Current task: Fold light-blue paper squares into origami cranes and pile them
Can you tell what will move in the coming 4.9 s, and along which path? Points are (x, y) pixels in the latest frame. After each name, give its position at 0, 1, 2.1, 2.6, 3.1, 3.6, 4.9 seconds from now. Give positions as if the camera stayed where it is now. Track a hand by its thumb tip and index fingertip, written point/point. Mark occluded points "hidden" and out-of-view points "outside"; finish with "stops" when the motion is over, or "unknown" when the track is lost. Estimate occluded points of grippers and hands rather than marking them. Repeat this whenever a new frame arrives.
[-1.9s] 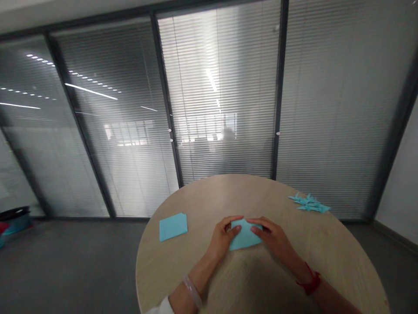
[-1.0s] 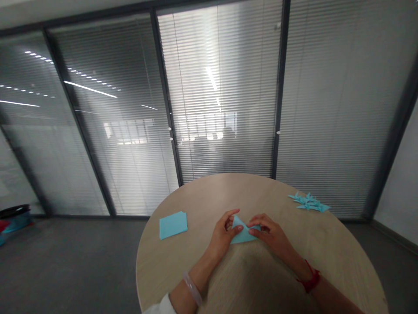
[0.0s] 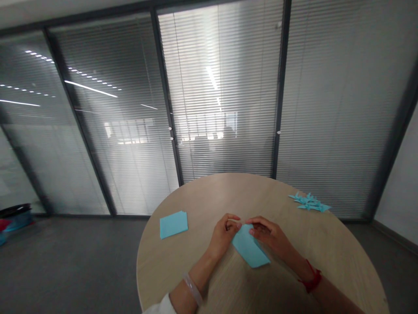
light-blue origami paper: (250, 245) (248, 243) (244, 234) (243, 226) (247, 234) (246, 233) (245, 224)
left hand: (243, 224)/(241, 222) (251, 237)/(246, 232) (233, 213)/(235, 210) (245, 230)/(240, 217) (247, 234)/(245, 222) (246, 234)/(246, 230) (243, 227)/(235, 209)
right hand: (250, 231)/(247, 225) (250, 234)/(247, 230) (254, 226)/(253, 227) (254, 224)/(253, 216) (250, 230)/(248, 225) (250, 233)/(249, 231) (256, 222)/(256, 220)

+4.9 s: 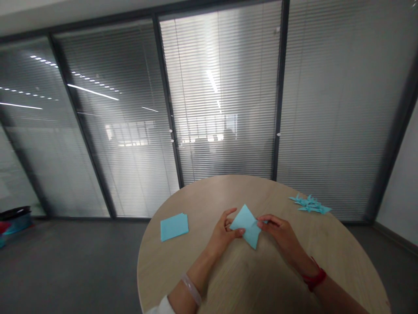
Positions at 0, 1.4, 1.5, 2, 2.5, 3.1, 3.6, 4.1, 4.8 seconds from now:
light-blue origami paper: (246, 225) (248, 233) (248, 236) (247, 238) (244, 237) (245, 233) (248, 228) stops
left hand: (244, 228)/(236, 210) (243, 229)/(246, 224) (245, 231)/(247, 226) (245, 229)/(245, 225) (245, 227)/(245, 225) (242, 224)/(238, 212) (240, 220)/(243, 219) (244, 226)/(244, 213) (247, 233)/(243, 211)
right hand: (257, 223)/(256, 222) (253, 231)/(250, 225) (252, 233)/(248, 225) (253, 233)/(251, 228) (252, 233)/(250, 229) (254, 225)/(254, 228) (258, 223)/(256, 224) stops

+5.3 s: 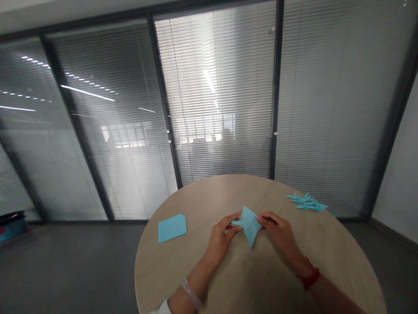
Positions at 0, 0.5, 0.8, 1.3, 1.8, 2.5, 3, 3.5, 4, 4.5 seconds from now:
left hand: (241, 228)/(242, 214) (242, 228)/(239, 214) (242, 228)/(239, 215) (237, 222)/(235, 212) (235, 220)/(236, 213) (235, 220)/(237, 216) (242, 227)/(242, 215) (233, 218)/(235, 214) (231, 217)/(234, 221) (237, 223)/(236, 223)

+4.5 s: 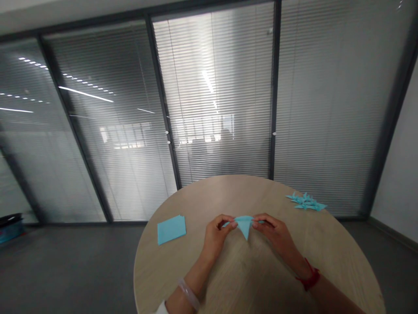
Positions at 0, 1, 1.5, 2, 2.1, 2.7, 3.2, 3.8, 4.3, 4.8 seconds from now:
light-blue origami paper: (244, 224) (248, 220) (248, 218) (248, 218) (248, 218) (250, 218) (248, 219) (250, 229) (251, 232) (253, 240)
left hand: (236, 224)/(235, 224) (233, 221)/(232, 216) (238, 226)/(235, 214) (235, 222)/(234, 215) (234, 222)/(234, 218) (235, 221)/(231, 222) (233, 221)/(231, 222) (242, 231)/(244, 227) (241, 231)/(245, 231) (244, 235)/(246, 234)
right hand: (253, 223)/(253, 224) (258, 218)/(259, 218) (258, 217)/(259, 217) (259, 217)/(259, 216) (259, 217)/(259, 216) (259, 217)/(259, 216) (261, 216)/(258, 209) (249, 230)/(246, 229) (250, 230)/(244, 231) (247, 233)/(244, 234)

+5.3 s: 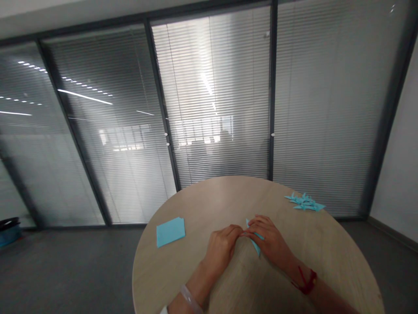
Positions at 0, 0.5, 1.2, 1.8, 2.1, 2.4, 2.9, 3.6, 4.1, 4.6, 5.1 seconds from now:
light-blue origami paper: (253, 241) (252, 240) (257, 246) (248, 230) (241, 221) (242, 220) (243, 223) (241, 223) (242, 225) (245, 236) (245, 240)
left hand: (237, 237)/(246, 235) (232, 236)/(243, 231) (251, 245)/(256, 234) (237, 226)/(239, 224) (229, 219)/(229, 215) (229, 219)/(229, 215) (227, 218)/(228, 216) (232, 221)/(229, 220) (233, 224)/(232, 218) (242, 236)/(243, 225) (245, 237)/(248, 235)
right hand: (247, 233)/(244, 234) (248, 230)/(245, 232) (253, 223)/(255, 232) (255, 219)/(248, 214) (253, 225)/(249, 216) (255, 222)/(252, 217) (259, 221)/(255, 218) (256, 223)/(254, 222) (255, 222)/(252, 221) (247, 235)/(243, 232) (244, 237)/(244, 237)

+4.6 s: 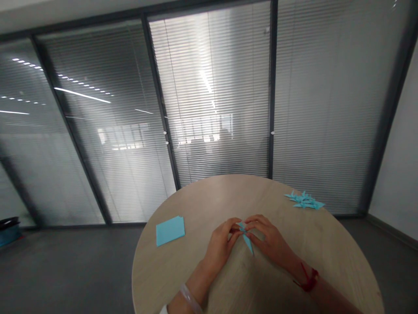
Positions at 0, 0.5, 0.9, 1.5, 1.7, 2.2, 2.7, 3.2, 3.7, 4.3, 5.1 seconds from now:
light-blue origami paper: (245, 235) (245, 238) (245, 238) (246, 238) (246, 238) (247, 239) (245, 229) (243, 230) (244, 222) (244, 225) (248, 220)
left hand: (241, 234)/(243, 223) (245, 236)/(248, 233) (244, 234)/(248, 234) (247, 239)/(246, 234) (244, 236)/(247, 237) (241, 231)/(244, 222) (244, 238)/(241, 213) (237, 226)/(229, 207) (240, 229)/(236, 212) (237, 225)/(238, 220) (232, 220)/(233, 222)
right hand: (246, 233)/(243, 231) (244, 235)/(244, 236) (245, 234)/(245, 237) (245, 235)/(246, 238) (245, 235)/(246, 238) (247, 230)/(249, 235) (253, 219)/(257, 232) (254, 228)/(245, 216) (255, 219)/(252, 218) (252, 223)/(249, 221) (257, 217)/(255, 217)

